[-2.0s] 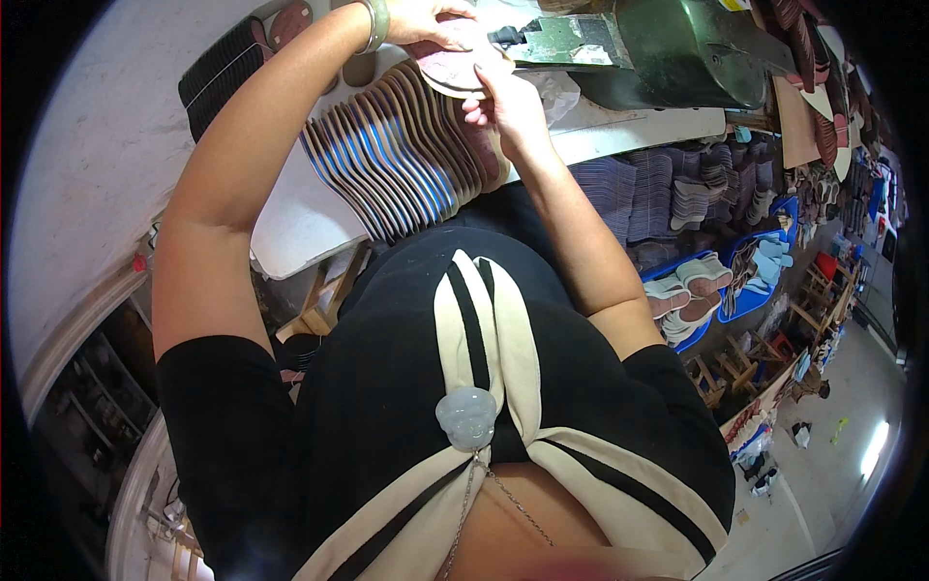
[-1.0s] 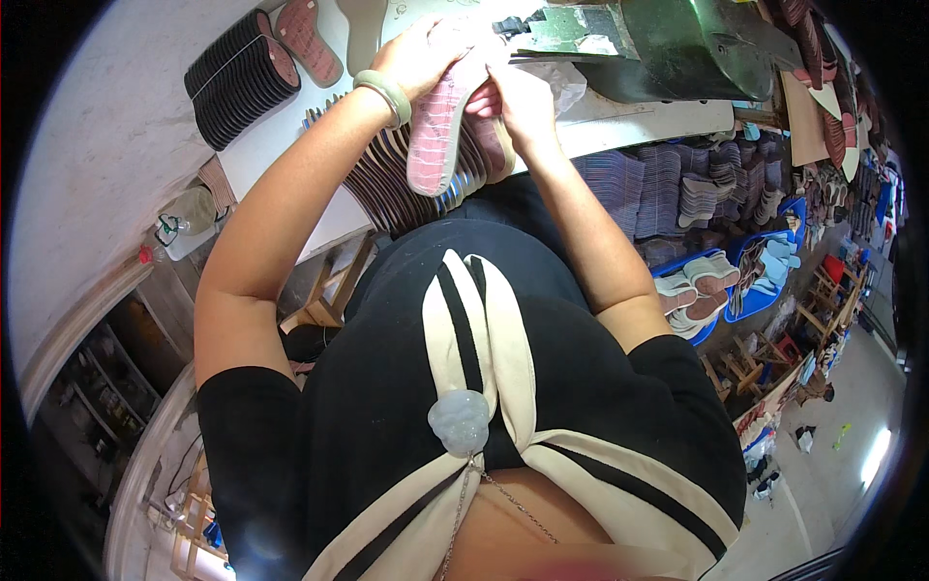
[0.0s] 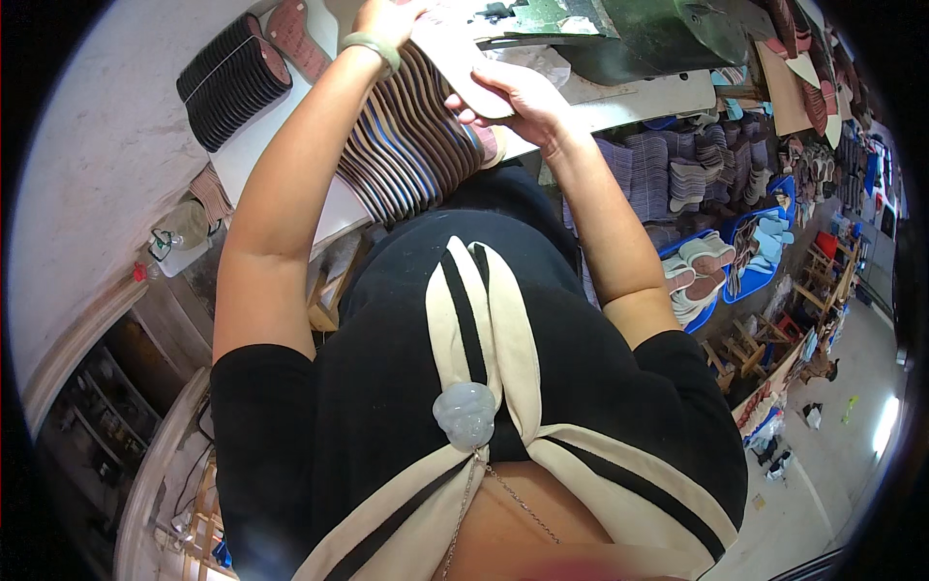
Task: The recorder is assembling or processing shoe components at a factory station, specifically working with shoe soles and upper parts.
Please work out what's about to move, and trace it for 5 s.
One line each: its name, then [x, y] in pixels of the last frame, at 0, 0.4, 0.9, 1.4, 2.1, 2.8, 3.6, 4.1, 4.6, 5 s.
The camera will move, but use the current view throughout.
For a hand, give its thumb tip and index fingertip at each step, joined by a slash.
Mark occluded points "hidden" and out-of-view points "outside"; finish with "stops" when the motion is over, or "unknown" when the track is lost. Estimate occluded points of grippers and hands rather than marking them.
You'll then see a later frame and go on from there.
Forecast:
pink and grey-beige insole: [453, 55] [418, 90] [380, 166] [350, 234] [363, 227] [443, 144] [474, 125] [428, 58] [455, 30] [358, 11]
left hand: [420, 7]/[422, 2] [382, 68]/[389, 86] [406, 174]/[363, 95] [346, 193]/[369, 119] [367, 196]/[373, 122] [444, 191]/[430, 120] [480, 139]/[490, 94] [464, 54]/[453, 36] [494, 25]/[491, 10] [484, 15]/[484, 10]
right hand: [480, 70]/[456, 77] [441, 126]/[428, 97] [422, 136]/[418, 157] [380, 137]/[379, 121] [421, 131]/[410, 129] [486, 147]/[456, 151] [522, 113]/[507, 111] [481, 81]/[477, 97] [489, 45]/[474, 53] [489, 38]/[472, 51]

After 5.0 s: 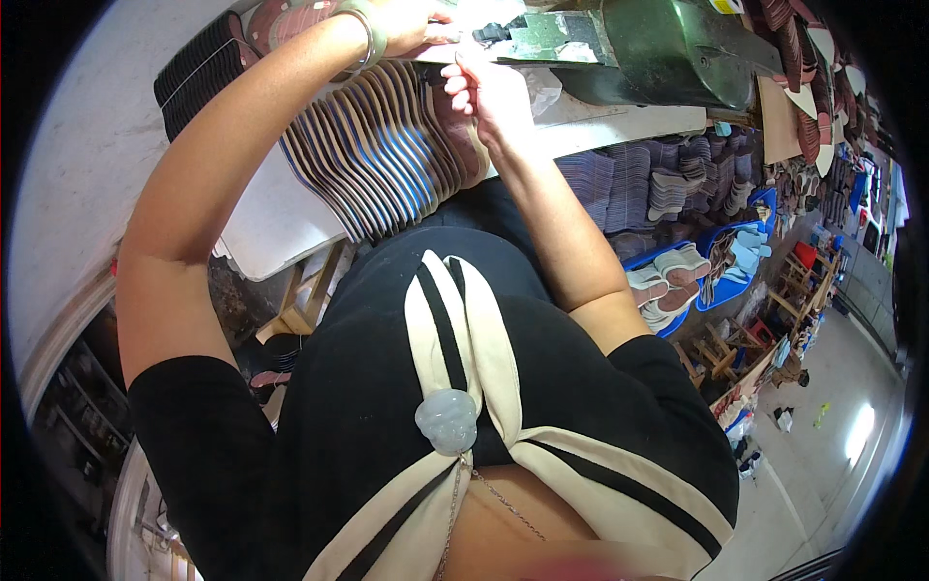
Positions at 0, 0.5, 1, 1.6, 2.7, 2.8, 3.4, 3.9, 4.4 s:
pink and grey-beige insole: [327, 22] [391, 41] [367, 82] [339, 26] stops
pink and grey-beige insole: hidden hidden hidden [315, 175] [457, 56] [454, 55] [429, 47] [385, 87] [456, 135]
left hand: [461, 34]/[462, 24] [449, 24]/[448, 8] [336, 116]/[324, 92] [310, 173]/[293, 173] [438, 38]/[439, 45] [435, 25]/[439, 37] [466, 35]/[481, 16] [451, 47]/[456, 26] [464, 49]/[455, 35]
right hand: [466, 56]/[447, 72] [449, 82]/[436, 95] [388, 99]/[376, 67] [345, 162]/[338, 143] [494, 90]/[500, 55] [515, 89]/[504, 80] [460, 64]/[444, 78] [474, 58]/[464, 80] [487, 96]/[473, 99]

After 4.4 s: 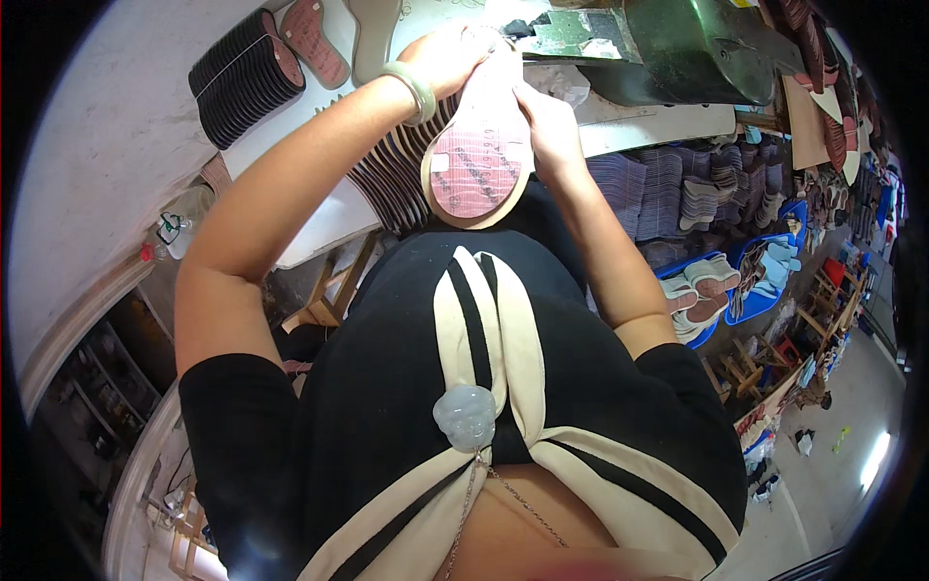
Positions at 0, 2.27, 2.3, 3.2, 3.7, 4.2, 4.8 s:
pink and grey-beige insole: [485, 131] [478, 106] [476, 104] [374, 19] [324, 26] stops
pink and grey-beige insole: [314, 42] [314, 42] [314, 42] [314, 42] [314, 42] [309, 32] [384, 133]
left hand: [491, 46]/[482, 33] [488, 63]/[458, 30] [486, 59]/[454, 29] [325, 125]/[289, 130] [355, 168]/[336, 165] [366, 182]/[343, 179] [351, 141]/[330, 119]
right hand: [514, 91]/[501, 96] [494, 107]/[480, 95] [490, 118]/[477, 101] [381, 62]/[400, 32] [334, 88]/[328, 70] [313, 48]/[309, 19] [386, 122]/[374, 100]

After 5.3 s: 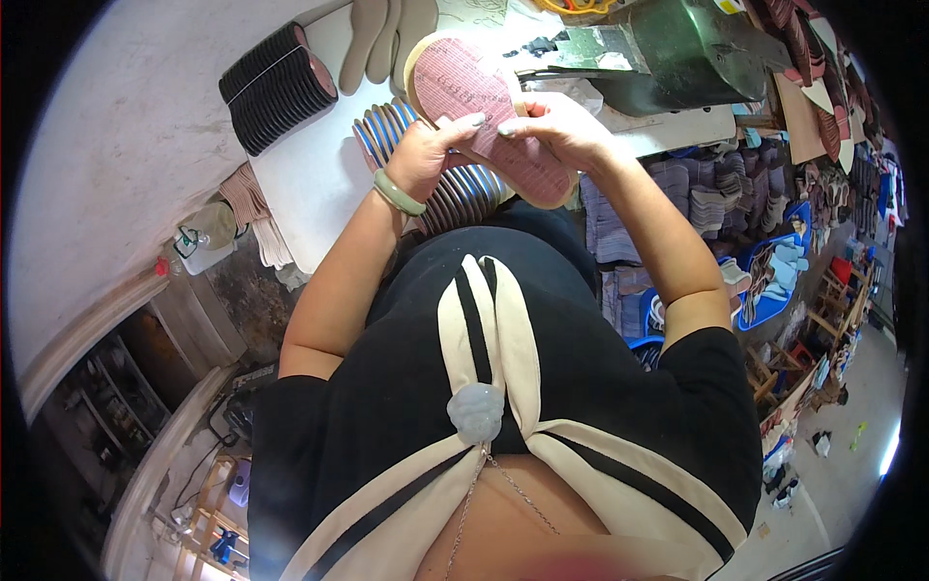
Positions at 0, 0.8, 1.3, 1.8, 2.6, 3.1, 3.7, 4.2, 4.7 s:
pink and grey-beige insole: [488, 122] [500, 70] [510, 67] [462, 62] [528, 130] [520, 82] [496, 66] [478, 75] [508, 122]
left hand: [461, 114]/[476, 109] [487, 58]/[494, 62] [547, 33]/[530, 14] [506, 49]/[519, 38] [518, 58]/[508, 54] [523, 15]/[511, 17] [502, 58]/[514, 33] [487, 58]/[487, 45] [514, 78]/[488, 47]
right hand: [505, 125]/[487, 119] [532, 102]/[540, 65] [531, 88]/[514, 93] [521, 69]/[513, 83] [534, 169]/[512, 168] [518, 141]/[502, 143] [514, 91]/[502, 100] [522, 68]/[510, 83] [519, 106]/[509, 108]

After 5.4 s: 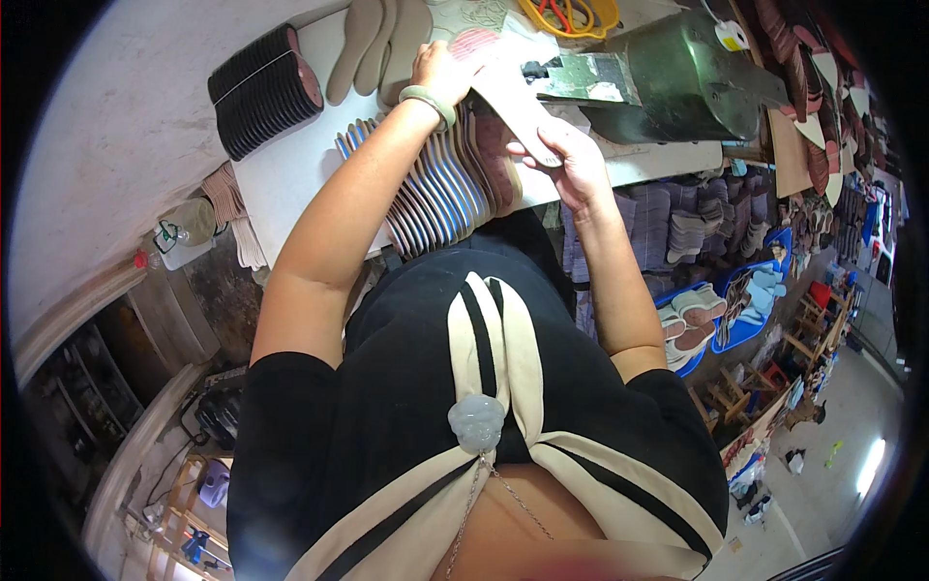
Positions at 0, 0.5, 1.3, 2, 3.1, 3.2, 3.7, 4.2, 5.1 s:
pink and grey-beige insole: [508, 93] [337, 54] stops
pink and grey-beige insole: hidden [371, 191] [453, 146] [494, 88] [433, 136] [441, 146] [514, 149] [503, 99] [473, 93]
left hand: [482, 60]/[438, 47] [364, 189]/[345, 189] [451, 146]/[455, 144] [478, 52]/[476, 68] [504, 81]/[505, 62] [507, 80]/[504, 64] [507, 69]/[493, 71] [490, 24]/[475, 32] [477, 71]/[480, 54]
right hand: [539, 130]/[522, 121] [360, 108]/[367, 84] [476, 153]/[476, 133] [547, 126]/[521, 128] [518, 90]/[507, 103] [516, 90]/[508, 105] [519, 210]/[491, 201] [502, 154]/[485, 156] [512, 92]/[498, 111]

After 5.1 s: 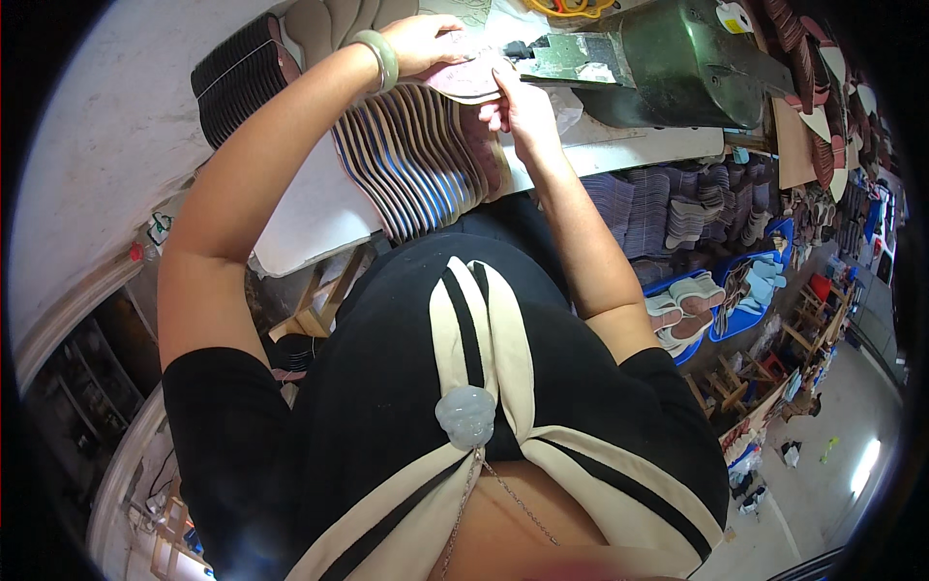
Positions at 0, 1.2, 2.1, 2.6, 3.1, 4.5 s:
pink and grey-beige insole: [457, 76] [494, 89] [332, 39] stops
pink and grey-beige insole: hidden hidden [375, 163] [429, 138] [473, 73] [412, 126]
left hand: [460, 53]/[463, 35] [469, 43]/[437, 32] [375, 185]/[349, 168] [425, 144]/[435, 132] [464, 61]/[470, 67] [479, 61]/[481, 42]
right hand: [497, 73]/[482, 93] [528, 123]/[507, 117] [385, 163]/[384, 135] [450, 151]/[442, 128] [501, 109]/[511, 69] [495, 73]/[483, 90]

